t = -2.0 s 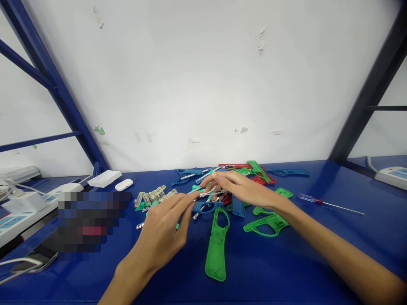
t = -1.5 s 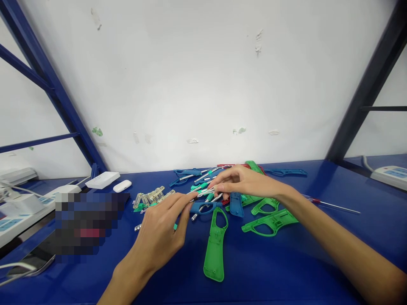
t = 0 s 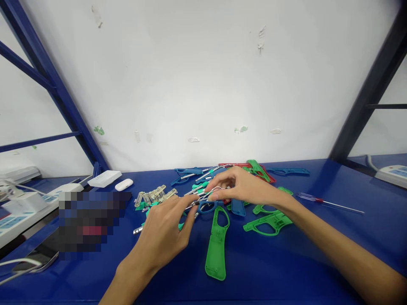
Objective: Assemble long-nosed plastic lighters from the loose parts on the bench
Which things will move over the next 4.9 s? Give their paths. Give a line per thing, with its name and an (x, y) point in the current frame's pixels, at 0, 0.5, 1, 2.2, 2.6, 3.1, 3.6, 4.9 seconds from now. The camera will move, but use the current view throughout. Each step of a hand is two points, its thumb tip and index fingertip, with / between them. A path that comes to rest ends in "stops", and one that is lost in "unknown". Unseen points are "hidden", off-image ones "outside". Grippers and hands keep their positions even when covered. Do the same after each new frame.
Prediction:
left hand: (193, 207)/(199, 199) (195, 206)/(200, 199) (196, 206)/(201, 199) (194, 205)/(200, 204) (196, 206)/(201, 197) (194, 204)/(200, 194) (193, 206)/(197, 205) (190, 205)/(203, 190)
right hand: (208, 200)/(205, 198) (202, 204)/(206, 206) (203, 204)/(204, 208) (202, 202)/(203, 205) (200, 204)/(202, 208) (201, 196)/(202, 202) (200, 199)/(198, 201) (201, 203)/(198, 203)

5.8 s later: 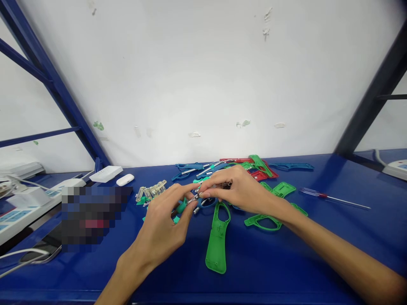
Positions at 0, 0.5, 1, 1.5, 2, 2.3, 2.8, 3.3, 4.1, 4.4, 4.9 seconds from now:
left hand: (194, 201)/(202, 187) (195, 199)/(200, 188) (194, 199)/(200, 189) (193, 198)/(200, 190) (194, 199)/(203, 191) (193, 198)/(202, 191) (193, 199)/(201, 192) (195, 199)/(200, 194) (189, 195)/(192, 197) (190, 197)/(194, 199) (189, 200)/(193, 202)
right hand: (201, 194)/(199, 197) (201, 192)/(201, 197) (200, 192)/(198, 195) (201, 191)/(199, 194) (200, 193)/(200, 193) (203, 193)/(201, 188) (204, 190)/(205, 193) (204, 193)/(203, 195) (207, 197)/(202, 187) (208, 198)/(205, 194) (208, 200)/(206, 199)

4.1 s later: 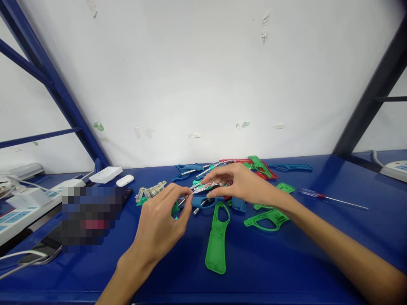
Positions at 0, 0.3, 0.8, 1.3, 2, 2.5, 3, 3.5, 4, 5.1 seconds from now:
metal nozzle tube with teal connector and wires: (182, 202) (182, 203) (182, 204) (175, 185) (179, 181) hidden hidden hidden hidden hidden
left hand: (189, 196)/(192, 198) (190, 198)/(194, 199) (189, 200)/(193, 203) (181, 181)/(183, 184) (187, 182)/(187, 175) (179, 173)/(176, 160) (180, 175)/(174, 159) (187, 175)/(176, 158) (188, 177)/(187, 168) (205, 196)/(203, 191)
right hand: (207, 198)/(202, 188) (208, 199)/(204, 194) (208, 201)/(206, 200) (210, 180)/(205, 177) (224, 172)/(223, 166) (241, 156)/(241, 148) unknown

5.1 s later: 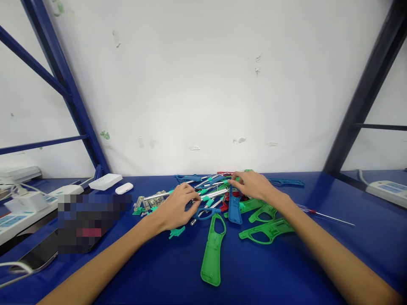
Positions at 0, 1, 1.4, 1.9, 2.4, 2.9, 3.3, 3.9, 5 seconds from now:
blue lighter casing half: (235, 208) (235, 208) (235, 208) (234, 186) (230, 181) (222, 185) (222, 185) (210, 189) (214, 188)
blue lighter casing half: (200, 214) (196, 203) (200, 195) (200, 194) (202, 193) (199, 195) (200, 195) stops
left hand: (203, 207)/(201, 202) (205, 206)/(205, 197) (200, 196)/(204, 189) (197, 195)/(203, 185) (201, 199)/(203, 188) (202, 198)/(201, 190) (203, 200)/(201, 192) (204, 203)/(204, 193) unknown
right hand: (232, 185)/(233, 179) (232, 185)/(232, 180) (231, 184)/(232, 178) (238, 169)/(239, 165) (245, 170)/(247, 167) (239, 173)/(241, 168) (218, 186)/(218, 181) (209, 199)/(210, 193) (217, 190)/(220, 186)

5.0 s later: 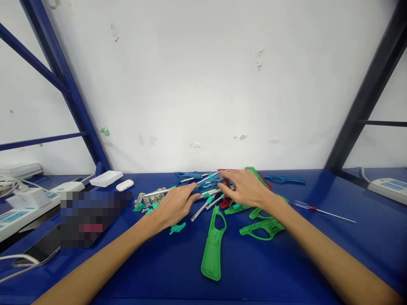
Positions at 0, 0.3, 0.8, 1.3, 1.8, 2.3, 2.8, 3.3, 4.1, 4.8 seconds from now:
blue lighter casing half: (215, 184) (214, 184) (213, 185) (213, 184) (212, 184) (214, 184) (214, 182) (215, 178) (215, 167) (214, 172)
right hand: (217, 187)/(221, 183) (210, 193)/(222, 193) (211, 193)/(223, 194) (211, 191)/(221, 192) (212, 191)/(221, 191) (211, 191)/(220, 191) (215, 188)/(218, 184) (223, 178)/(225, 172) (223, 170)/(227, 172) (225, 162)/(222, 162)

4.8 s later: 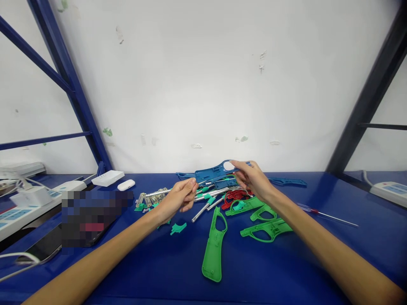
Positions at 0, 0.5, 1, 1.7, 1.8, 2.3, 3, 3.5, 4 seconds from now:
blue lighter casing half: (216, 173) (216, 173) (216, 177) (218, 182) (217, 182) (219, 184) (239, 177) (233, 169) hidden
metal nozzle tube with teal connector and wires: (211, 201) (211, 201) (211, 201) (211, 201) (211, 201) (211, 201) (210, 202) (206, 191) (205, 187)
left hand: (201, 183)/(204, 183) (200, 183)/(203, 182) (203, 189)/(205, 189) (205, 191)/(205, 193) (205, 190)/(205, 195) (209, 196)/(208, 199) (204, 211)/(202, 203) (200, 190)/(197, 186) (195, 180)/(193, 181)
right hand: (227, 163)/(223, 163) (228, 163)/(223, 163) (227, 162)/(224, 164) (227, 163)/(224, 165) (225, 165)/(223, 166) (221, 170)/(221, 173) (225, 170)/(226, 166) (226, 175)/(227, 170) unknown

